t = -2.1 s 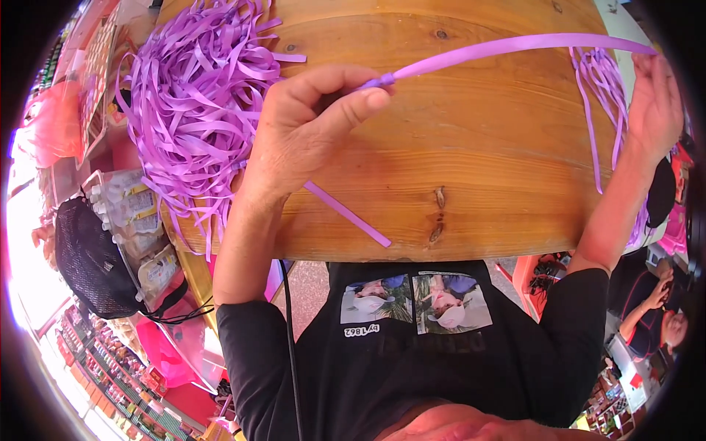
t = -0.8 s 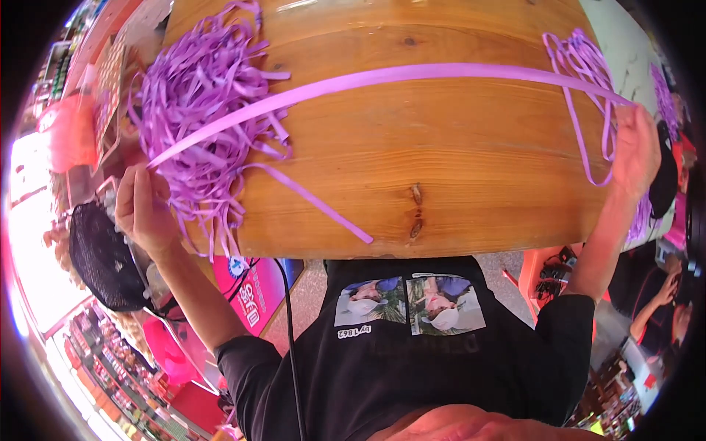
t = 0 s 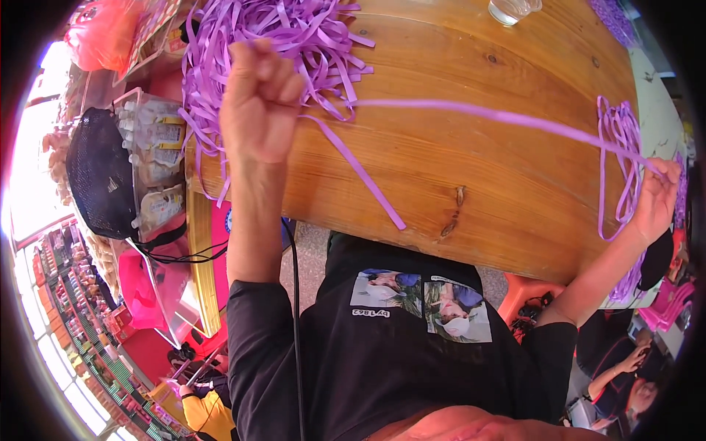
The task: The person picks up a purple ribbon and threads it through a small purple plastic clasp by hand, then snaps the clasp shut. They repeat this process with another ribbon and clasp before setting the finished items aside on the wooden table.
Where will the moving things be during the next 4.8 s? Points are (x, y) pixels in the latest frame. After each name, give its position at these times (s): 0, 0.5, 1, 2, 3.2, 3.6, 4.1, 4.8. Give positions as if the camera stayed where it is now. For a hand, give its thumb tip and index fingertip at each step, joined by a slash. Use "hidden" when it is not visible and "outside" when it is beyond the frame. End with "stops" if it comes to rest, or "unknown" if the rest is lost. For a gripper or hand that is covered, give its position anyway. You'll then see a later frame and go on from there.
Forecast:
purple ribbon with plastic clasp: (485, 112) (481, 139) (487, 132) (483, 132) (480, 113) (479, 114) (482, 128) (482, 130)
left hand: (230, 50)/(260, 53) (410, 84)/(425, 75) (467, 105)/(471, 102) (479, 121)/(478, 105) (469, 118)/(468, 108) (468, 120)/(469, 111) (470, 144)/(470, 125) (471, 146)/(472, 128)
right hand: (674, 184)/(677, 162) (563, 106)/(560, 69) (502, 120)/(500, 91) (486, 129)/(486, 101) (487, 122)/(486, 96) (478, 126)/(476, 100) (494, 141)/(496, 114) (493, 140)/(494, 114)

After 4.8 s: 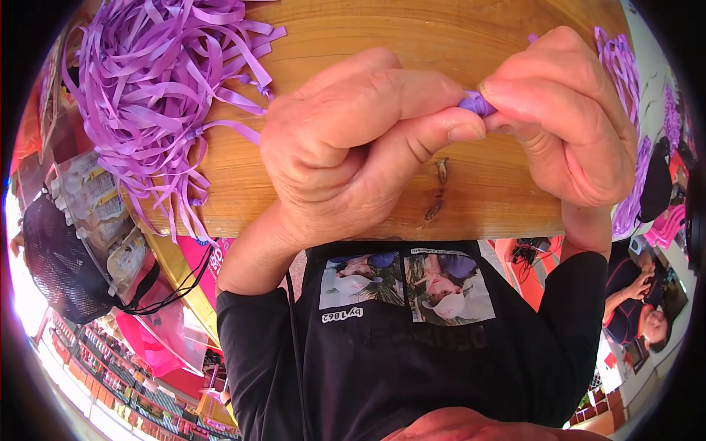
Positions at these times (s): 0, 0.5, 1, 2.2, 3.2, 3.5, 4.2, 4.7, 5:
purple ribbon with plastic clasp: (475, 105) (477, 114) (479, 101) (461, 109) (450, 67) (448, 66) (457, 71) (452, 85) (454, 86)
left hand: (458, 128)/(458, 100) (463, 144)/(454, 108) (462, 125)/(451, 96) (449, 91)/(446, 109) (425, 81)/(435, 58) (421, 82)/(424, 38) (431, 79)/(426, 65) (444, 96)/(431, 79) (444, 94)/(431, 82)
right hand: (494, 120)/(497, 80) (490, 137)/(486, 90) (489, 135)/(479, 80) (471, 127)/(464, 87) (472, 92)/(467, 58) (470, 92)/(465, 58) (470, 88)/(464, 54) (472, 106)/(461, 69) (469, 108)/(461, 65)

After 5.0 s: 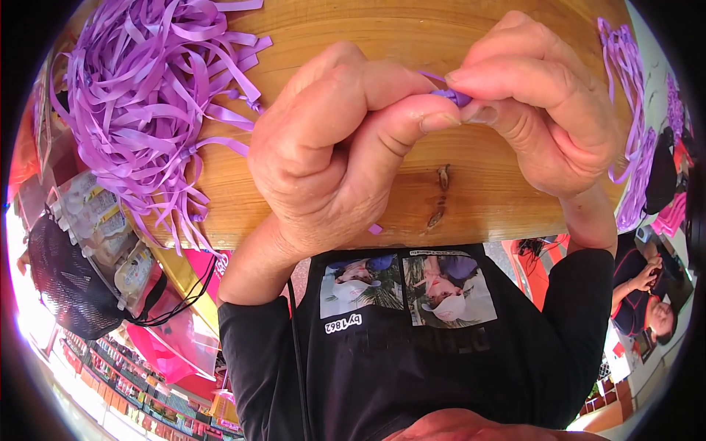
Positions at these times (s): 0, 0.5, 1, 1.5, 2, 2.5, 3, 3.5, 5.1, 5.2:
purple ribbon with plastic clasp: (452, 97) (453, 96) (458, 106) (469, 146) (472, 159) (468, 147) (468, 190) (469, 205) (457, 225) (456, 228)
left hand: (441, 106)/(427, 92) (449, 113)/(433, 100) (459, 124)/(435, 105) (467, 192)/(443, 132) (459, 208)/(449, 149) (467, 194)/(439, 140) (474, 154)/(445, 110) (454, 127)/(444, 92) (478, 166)/(466, 152) (477, 165)/(464, 153)
right hand: (469, 119)/(460, 74) (466, 119)/(457, 72) (490, 116)/(466, 78) (473, 156)/(465, 96) (488, 159)/(474, 90) (474, 149)/(456, 95) (485, 148)/(475, 93) (483, 148)/(472, 90) (468, 198)/(484, 140) (467, 200)/(482, 143)

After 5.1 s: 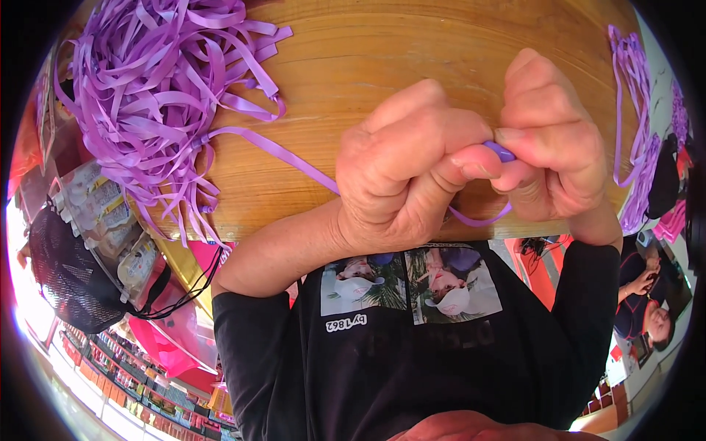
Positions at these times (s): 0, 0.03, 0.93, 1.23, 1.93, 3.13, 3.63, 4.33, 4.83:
purple ribbon with plastic clasp: (479, 222) (478, 224) (484, 222) (480, 217) (486, 218) (458, 361) (422, 339) (444, 317) (491, 283)
left hand: (499, 165)/(488, 151) (499, 165)/(487, 152) (471, 106)/(461, 93) (464, 100)/(458, 91) (459, 99)/(458, 68) (526, 298)/(545, 293) (481, 269)/(505, 223) (500, 245)/(508, 228) (516, 239)/(528, 234)
right hand: (490, 196)/(509, 141) (489, 198)/(507, 144) (501, 90)/(483, 71) (496, 99)/(482, 63) (500, 72)/(474, 47) (554, 286)/(587, 287) (682, 254)/(689, 245) (559, 246)/(584, 255) (550, 246)/(573, 247)

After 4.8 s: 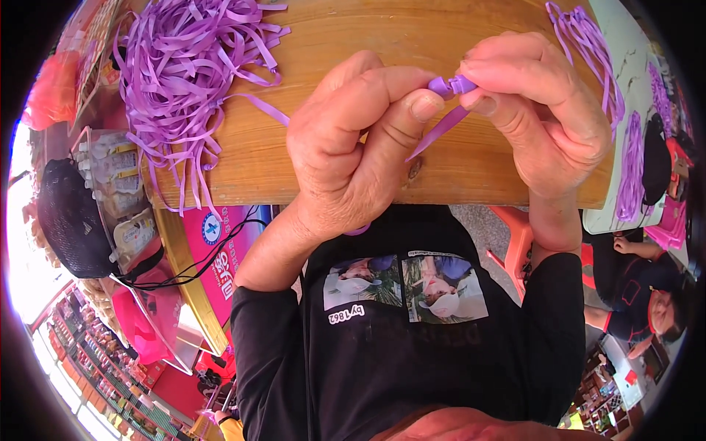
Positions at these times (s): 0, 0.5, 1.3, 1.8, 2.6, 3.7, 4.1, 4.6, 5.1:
purple ribbon with plastic clasp: (425, 143) (421, 146) (428, 137) (463, 105) (472, 135) (384, 142) (449, 111) (490, 135) (393, 127)
left hand: (431, 95)/(436, 83) (440, 112)/(437, 90) (448, 121)/(440, 87) (456, 130)/(447, 90) (429, 134)/(434, 107) (425, 107)/(423, 76) (425, 122)/(425, 93) (420, 143)/(429, 114) (418, 70)/(409, 58)
right hand: (468, 97)/(468, 67) (466, 98)/(462, 74) (466, 108)/(467, 77) (482, 125)/(476, 86) (470, 123)/(470, 109) (450, 108)/(434, 61) (452, 128)/(453, 98) (453, 129)/(475, 143) (441, 91)/(429, 65)

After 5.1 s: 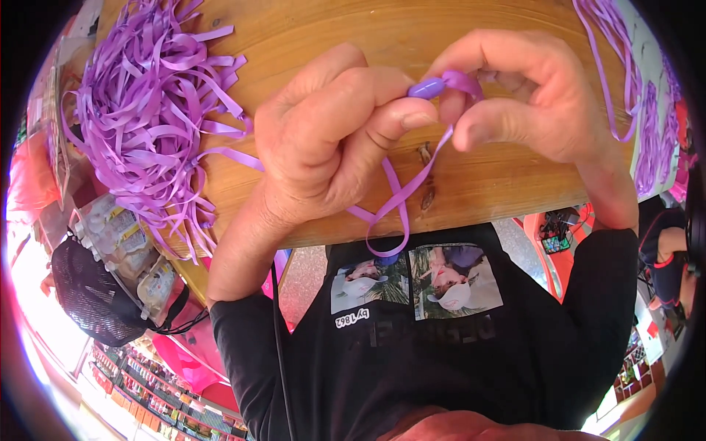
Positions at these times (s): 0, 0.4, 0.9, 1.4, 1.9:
purple ribbon with plastic clasp: (399, 198) (406, 187) (454, 179) (671, 112) (597, 36)
left hand: (423, 113)/(407, 91) (349, 54)/(394, 77) (448, 92)/(431, 61) (401, 63)/(402, 56) (425, 82)/(420, 71)
right hand: (457, 146)/(435, 89) (460, 115)/(436, 37) (492, 100)/(484, 53) unknown

